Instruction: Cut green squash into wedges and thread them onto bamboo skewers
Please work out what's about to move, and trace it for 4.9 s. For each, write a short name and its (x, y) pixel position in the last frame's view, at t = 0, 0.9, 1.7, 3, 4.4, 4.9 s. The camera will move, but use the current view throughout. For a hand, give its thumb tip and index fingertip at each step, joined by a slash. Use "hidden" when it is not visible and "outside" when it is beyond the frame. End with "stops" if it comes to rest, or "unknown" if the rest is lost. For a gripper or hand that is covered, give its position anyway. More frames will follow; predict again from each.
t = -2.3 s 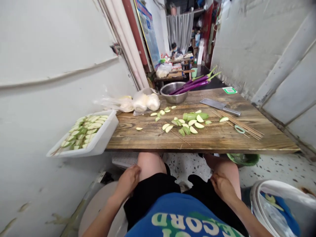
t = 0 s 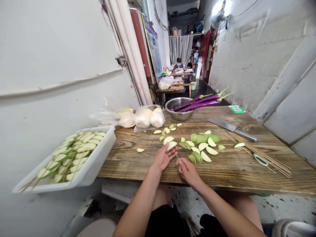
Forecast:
bamboo skewer: (177, 156) (179, 158) (176, 160) hidden (185, 169) (185, 168)
green squash wedge: (172, 145) (176, 147) (175, 156) hidden (187, 172) (187, 172)
green squash wedge: (168, 140) (168, 140) (167, 145) hidden (184, 165) (184, 165)
green squash wedge: hidden hidden hidden (196, 153) (173, 148) (173, 148)
left hand: (168, 144)/(171, 144) (174, 145)/(174, 145) (170, 140)/(172, 141) (197, 159)/(195, 149) (171, 146)/(175, 146) (172, 146)/(174, 146)

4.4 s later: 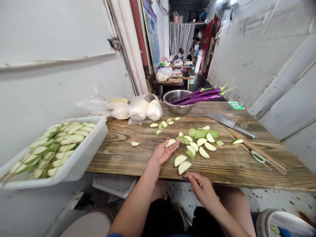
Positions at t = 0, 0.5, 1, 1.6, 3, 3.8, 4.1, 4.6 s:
bamboo skewer: (183, 164) (183, 164) (183, 164) (182, 164) (179, 161) (179, 159) stops
green squash wedge: (185, 167) (185, 168) (184, 168) (184, 167) (181, 164) (180, 162) stops
green squash wedge: (180, 160) (180, 160) (180, 161) (180, 160) (177, 157) (177, 155) stops
right hand: (188, 176)/(184, 178) (188, 176)/(184, 177) (188, 176)/(184, 178) (187, 174)/(183, 177) (184, 172)/(178, 174) (183, 169)/(178, 172) stops

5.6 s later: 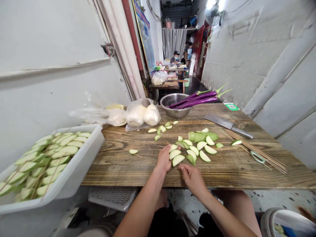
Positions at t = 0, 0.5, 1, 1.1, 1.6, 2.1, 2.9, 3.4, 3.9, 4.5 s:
bamboo skewer: (177, 159) (179, 157) (229, 167) (234, 170) (225, 172) (182, 171) (181, 168) (188, 166) (224, 166) (215, 168)
green squash wedge: (178, 160) (181, 158) (231, 172) (235, 175) (227, 177) (185, 175) (183, 172) (190, 171) (226, 171) (218, 172)
green squash wedge: (175, 154) (177, 152) (228, 162) (232, 165) (224, 167) (180, 167) (178, 164) (185, 162) (222, 162) (213, 163)
green squash wedge: (173, 148) (174, 145) (226, 154) (230, 156) (221, 157) (175, 160) (174, 157) (181, 155) (218, 154) (209, 155)
green squash wedge: (180, 144) (180, 144) (180, 144) (180, 144) (180, 144) (166, 144) (168, 145) (171, 145) (180, 140) (178, 140)
left hand: (172, 143)/(174, 145) (171, 150)/(175, 149) (179, 151)/(178, 145) (181, 151)/(181, 143) (182, 149)/(178, 145) (165, 144)/(166, 143) (167, 144)/(167, 143) (169, 144)/(169, 142) (185, 143)/(185, 137) (179, 142)/(179, 138)
right hand: (182, 166)/(177, 170) (184, 169)/(180, 170) (234, 187)/(226, 182) (236, 190)/(229, 184) (232, 192)/(223, 188) (192, 186)/(187, 191) (187, 182)/(184, 183) (195, 182)/(190, 181) (232, 186)/(224, 182) (225, 187)/(215, 183)

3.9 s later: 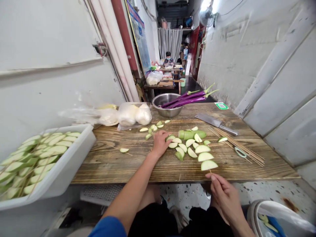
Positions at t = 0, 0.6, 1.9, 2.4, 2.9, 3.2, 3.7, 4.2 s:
bamboo skewer: (207, 161) (199, 162) (167, 162) stops
green squash wedge: (209, 165) (201, 166) (169, 165) stops
green squash wedge: (205, 157) (197, 158) (165, 158) stops
green squash wedge: (202, 149) (194, 150) (161, 152) stops
green squash wedge: (170, 138) (168, 138) (157, 143) stops
left hand: (173, 140)/(173, 134) (167, 139)/(168, 136) (156, 140)/(158, 140) stops
right hand: (212, 178)/(207, 175) (205, 179)/(198, 176) (172, 172)/(169, 176) (172, 172)/(170, 176) (172, 172)/(169, 176) (171, 172)/(168, 176) stops

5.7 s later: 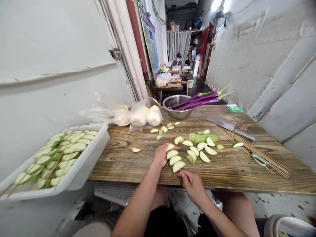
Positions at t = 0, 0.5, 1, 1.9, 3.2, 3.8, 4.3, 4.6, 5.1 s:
bamboo skewer: (177, 163) (177, 162) (177, 162) (176, 161) (177, 161) (175, 160) (177, 157) (178, 154) (178, 157)
green squash wedge: (179, 166) (179, 166) (178, 166) (178, 164) (179, 164) (177, 164) (179, 161) (180, 158) (181, 161)
green squash wedge: (175, 159) (175, 159) (175, 159) (174, 157) (175, 157) (173, 157) (175, 154) stops
green squash wedge: (172, 154) (172, 154) (172, 153) (171, 152) (172, 151) (170, 151) (172, 148) (174, 144) (173, 146)
green squash wedge: (170, 147) (170, 147) (170, 147) (169, 147) (169, 144) (168, 144) (169, 142) (171, 137) (169, 139)
left hand: (171, 144)/(172, 144) (171, 143)/(172, 144) (171, 144)/(173, 144) (168, 142)/(172, 143) (168, 144)/(170, 142) (166, 143)/(169, 142) (162, 144)/(167, 141) (167, 156)/(170, 150) (178, 160)/(180, 158)
right hand: (182, 173)/(177, 177) (182, 173)/(177, 177) (181, 172)/(177, 176) (181, 171)/(176, 175) (180, 173)/(178, 174) (179, 172)/(178, 176) (181, 169)/(178, 170) (183, 169)/(180, 165) (183, 174)/(179, 169)

